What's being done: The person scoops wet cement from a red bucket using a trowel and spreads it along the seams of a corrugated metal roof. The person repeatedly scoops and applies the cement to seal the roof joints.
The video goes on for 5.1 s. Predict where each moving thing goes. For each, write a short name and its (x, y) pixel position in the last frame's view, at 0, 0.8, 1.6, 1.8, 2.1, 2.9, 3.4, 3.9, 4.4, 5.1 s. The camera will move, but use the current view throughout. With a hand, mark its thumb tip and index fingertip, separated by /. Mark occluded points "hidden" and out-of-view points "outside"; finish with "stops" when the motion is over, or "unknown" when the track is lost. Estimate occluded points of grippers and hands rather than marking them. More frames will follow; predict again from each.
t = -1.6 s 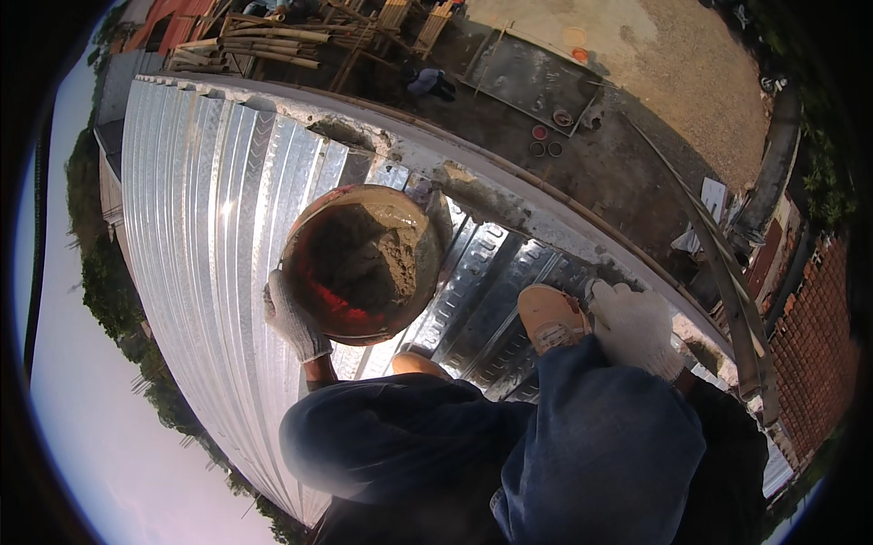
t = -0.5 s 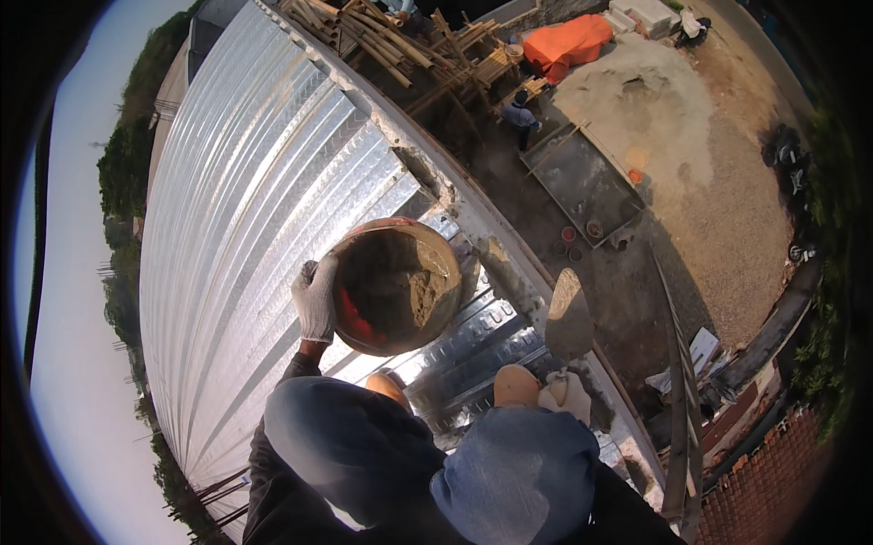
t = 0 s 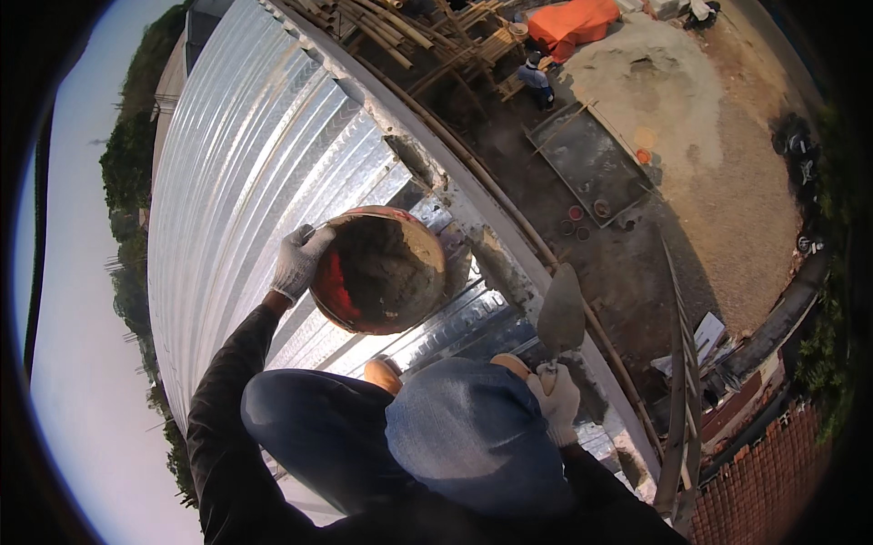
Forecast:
red bucket: (378, 270) (386, 270) (267, 132) (266, 135) (274, 150) (260, 151) stops
trowel with wooden handle: (561, 322) (581, 320) (597, 338) (587, 330) (562, 244) (374, 118) (402, 123) (438, 125) (419, 167) (449, 212)
left hand: (330, 231)/(330, 242) (354, 244)/(339, 250) (245, 140)/(242, 142) (245, 151)/(240, 155) (257, 180)/(260, 177) (248, 174)/(250, 185) (244, 187)/(254, 197) (274, 213)/(283, 225) (256, 183)/(259, 197) (363, 149)/(368, 124)
right hand: (534, 375)/(546, 370) (538, 373)/(546, 372) (537, 381)/(541, 393) (543, 368)/(546, 384) (529, 287)/(536, 313) (394, 142)/(399, 132) (439, 98)/(426, 97) (457, 165)/(465, 155) (446, 218)/(443, 209) (457, 268)/(465, 252)

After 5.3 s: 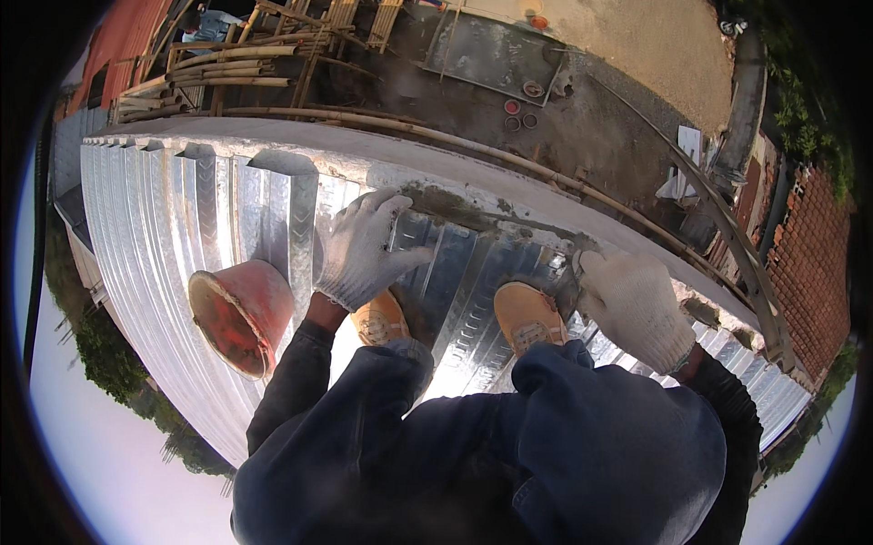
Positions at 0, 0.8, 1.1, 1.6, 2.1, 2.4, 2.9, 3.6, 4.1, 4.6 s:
trowel with wooden handle: (539, 228) (484, 219) (504, 221) (542, 231) (527, 223) (530, 224) (500, 184) (522, 196) (487, 167) (510, 201)
left hand: (421, 256)/(405, 202) (382, 268)/(364, 224) (317, 259)/(287, 225) (168, 328)/(158, 348) (195, 352)/(201, 343) (195, 350)/(200, 338) (206, 345)/(214, 336) (218, 357)/(226, 348) stops
right hand: (590, 291)/(595, 278) (556, 259)/(537, 244) (579, 253)/(572, 242) (624, 258)/(619, 251) (606, 249)/(598, 237) (617, 256)/(612, 240) (584, 224)/(568, 195) (607, 204)/(600, 179) (574, 180)/(553, 158) (586, 221)/(587, 204)

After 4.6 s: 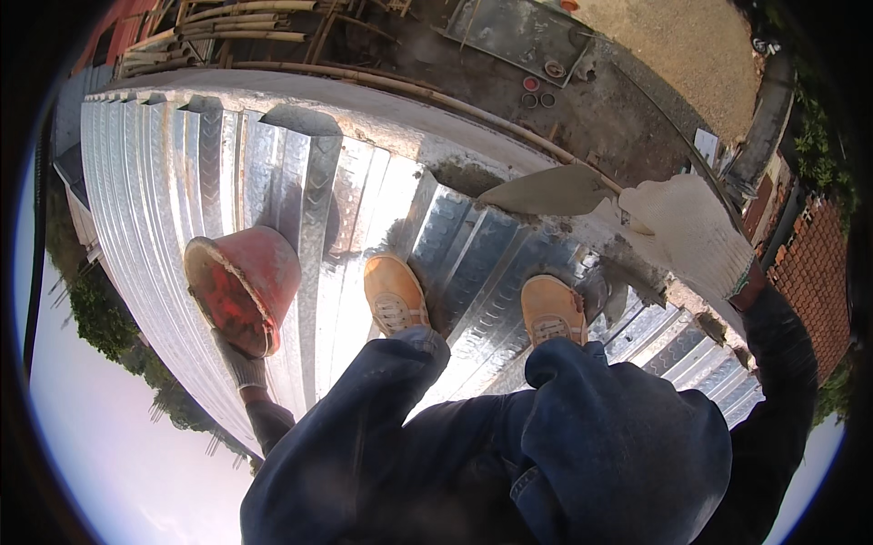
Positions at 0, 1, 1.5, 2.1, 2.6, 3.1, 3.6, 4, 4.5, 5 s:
red bucket: (243, 287) (228, 296) (256, 289) (309, 250) (321, 245) (320, 239) (298, 258) (310, 261) (310, 263) (317, 252)
trowel with wooden handle: (559, 192) (370, 175) (327, 263) (353, 261) (382, 248) (379, 276) (528, 191) (498, 201) (526, 218) (525, 209)
left hand: (220, 323)/(229, 313) (201, 266)/(208, 281) (220, 249)/(222, 270) (255, 228)/(259, 252) (268, 228)/(270, 250) (257, 216)/(260, 229) (231, 235)/(240, 252) (229, 228)/(239, 244) (229, 228)/(237, 242) (229, 227)/(242, 222)
right hand: (635, 227)/(638, 210) (460, 252)/(449, 223) (367, 296)/(382, 285) (420, 291)/(431, 274) (452, 295)/(454, 271) (453, 330)/(470, 304) (582, 276)/(600, 253) (552, 285)/(554, 240) (599, 307)/(606, 287) (593, 292)/(597, 279)

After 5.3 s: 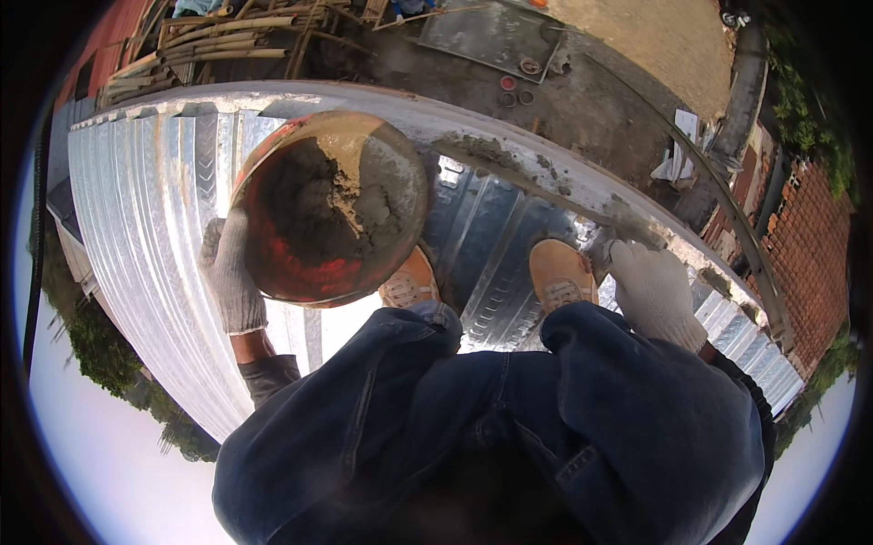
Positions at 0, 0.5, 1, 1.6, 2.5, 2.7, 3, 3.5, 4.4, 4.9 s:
red bucket: (329, 208) (345, 206) (348, 210) (349, 215) (340, 206) (339, 207) (344, 208) (336, 215) (339, 209) (345, 210)
trowel with wooden handle: (552, 203) (438, 198) (392, 226) (388, 242) (350, 163) (368, 227) (361, 208) (435, 169) (392, 186) (373, 248)
left hand: (235, 214)/(243, 228) (265, 199)/(268, 221) (276, 203)/(275, 228) (277, 206)/(275, 232) (262, 202)/(267, 221) (258, 209)/(265, 225) (265, 206)/(272, 224) (263, 216)/(269, 238) (264, 209)/(270, 227) (273, 207)/(277, 231)
right hand: (622, 274)/(624, 265) (508, 272)/(518, 249) (454, 273)/(466, 253) (453, 292)/(468, 270) (445, 223)/(428, 183) (472, 267)/(445, 240) (450, 271)/(428, 227) (504, 227)/(508, 181) (476, 246)/(471, 211) (438, 283)/(444, 257)

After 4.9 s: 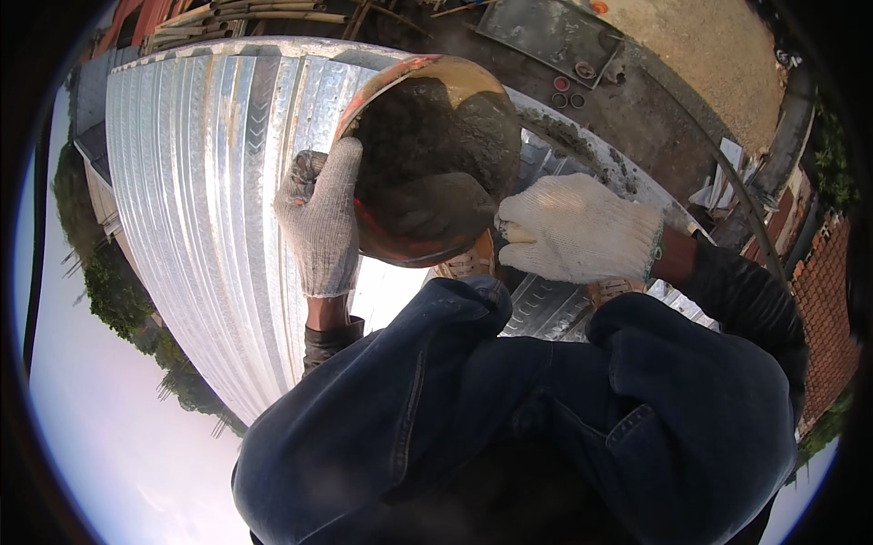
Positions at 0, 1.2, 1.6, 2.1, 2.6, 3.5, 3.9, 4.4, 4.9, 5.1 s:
red bucket: (427, 161) (297, 210) (294, 212) (309, 196) (327, 182) (335, 177) (300, 201) (291, 227) (293, 224) (290, 233)
trowel with wooden handle: (447, 207) (401, 51) (401, 74) (422, 53) (415, 160) (374, 228) (382, 84) (385, 63) (426, 67) (407, 53)
left hand: (349, 143)/(346, 170) (212, 230)/(225, 218) (206, 228)/(220, 218) (209, 204)/(222, 196) (243, 172)/(248, 190) (246, 163)/(253, 170) (205, 211)/(220, 205) (223, 242)/(234, 233) (234, 237)/(246, 224) (231, 245)/(244, 231)
right hand: (512, 254)/(519, 229) (453, 109)/(452, 79) (446, 146)/(441, 120) (512, 147)/(487, 91) (493, 213)/(470, 176) (471, 276)/(461, 253) (459, 174)/(444, 111) (436, 122)/(428, 89) (482, 136)/(461, 102) (471, 113)/(452, 67)

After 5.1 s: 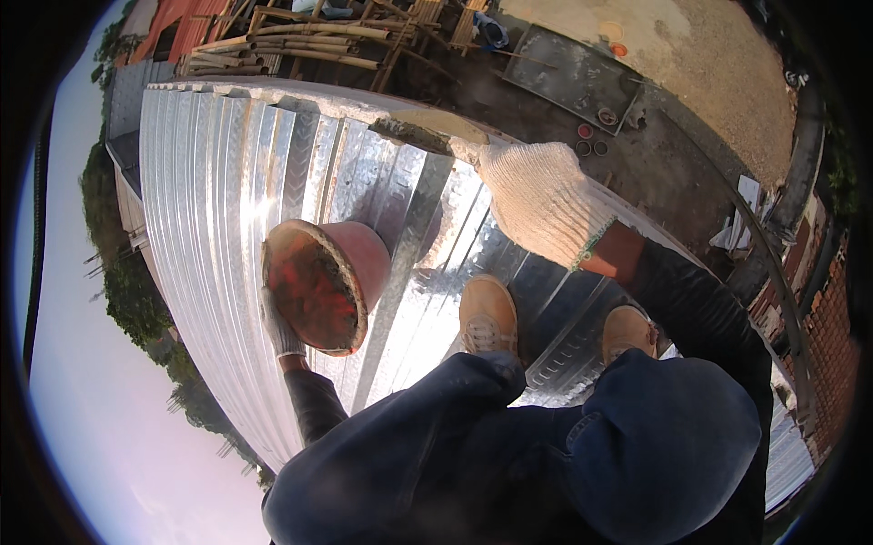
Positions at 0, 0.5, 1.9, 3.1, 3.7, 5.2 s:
red bucket: (323, 285) (319, 292) (326, 278) (328, 267) (340, 266) (350, 266)
trowel with wooden handle: (443, 132) (419, 145) (536, 245) (534, 267) (548, 257) (227, 189)
left hand: (266, 292)/(278, 278) (262, 299)/(276, 284) (276, 294)/(289, 289) (276, 302)/(290, 292) (286, 293)/(297, 286) (283, 255)/(298, 266)
right hand: (503, 196)/(486, 149) (466, 209)/(461, 185) (580, 318)/(581, 292) (576, 325)/(580, 309) (581, 319)/(586, 298) (267, 251)/(283, 238)

